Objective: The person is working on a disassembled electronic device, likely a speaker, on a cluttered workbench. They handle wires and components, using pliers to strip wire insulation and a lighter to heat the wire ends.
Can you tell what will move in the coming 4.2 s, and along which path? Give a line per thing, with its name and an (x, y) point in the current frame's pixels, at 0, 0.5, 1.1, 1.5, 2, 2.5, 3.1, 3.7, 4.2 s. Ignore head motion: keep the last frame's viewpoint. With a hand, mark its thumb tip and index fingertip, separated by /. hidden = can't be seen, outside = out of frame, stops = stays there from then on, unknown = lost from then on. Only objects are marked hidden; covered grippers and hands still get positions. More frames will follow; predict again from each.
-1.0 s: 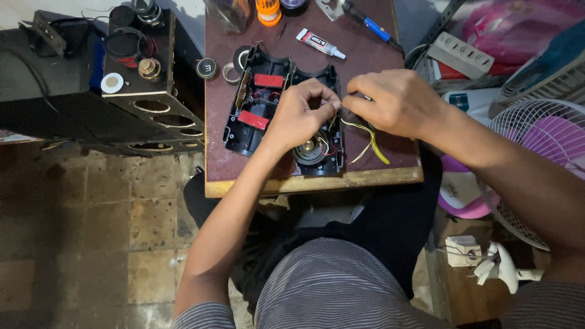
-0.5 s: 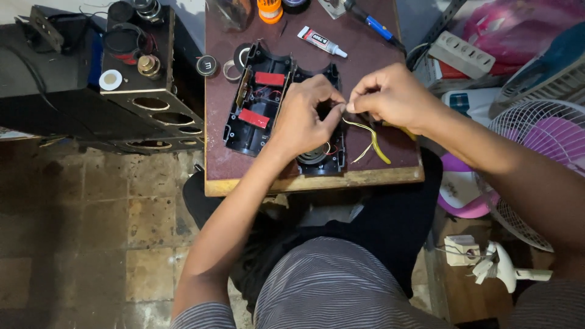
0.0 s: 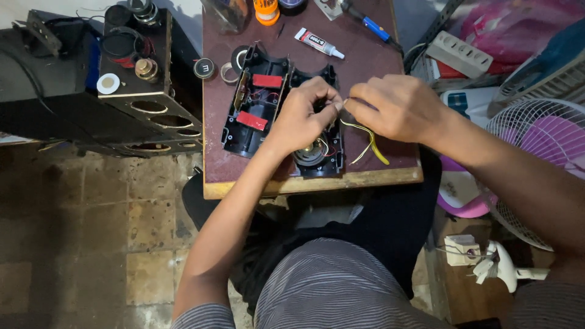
yellow-handled pliers: (377, 146) (377, 146) (377, 146) (377, 146) (363, 137) (388, 189) (378, 156) (381, 152) (375, 151)
right hand: (352, 103)/(353, 105) (350, 103)/(348, 104) (377, 89)/(382, 91) (375, 148)/(389, 120) (363, 141)/(376, 122) (412, 120)/(406, 134) (369, 121)/(364, 109) (364, 122)/(360, 107) (364, 128)/(362, 118)

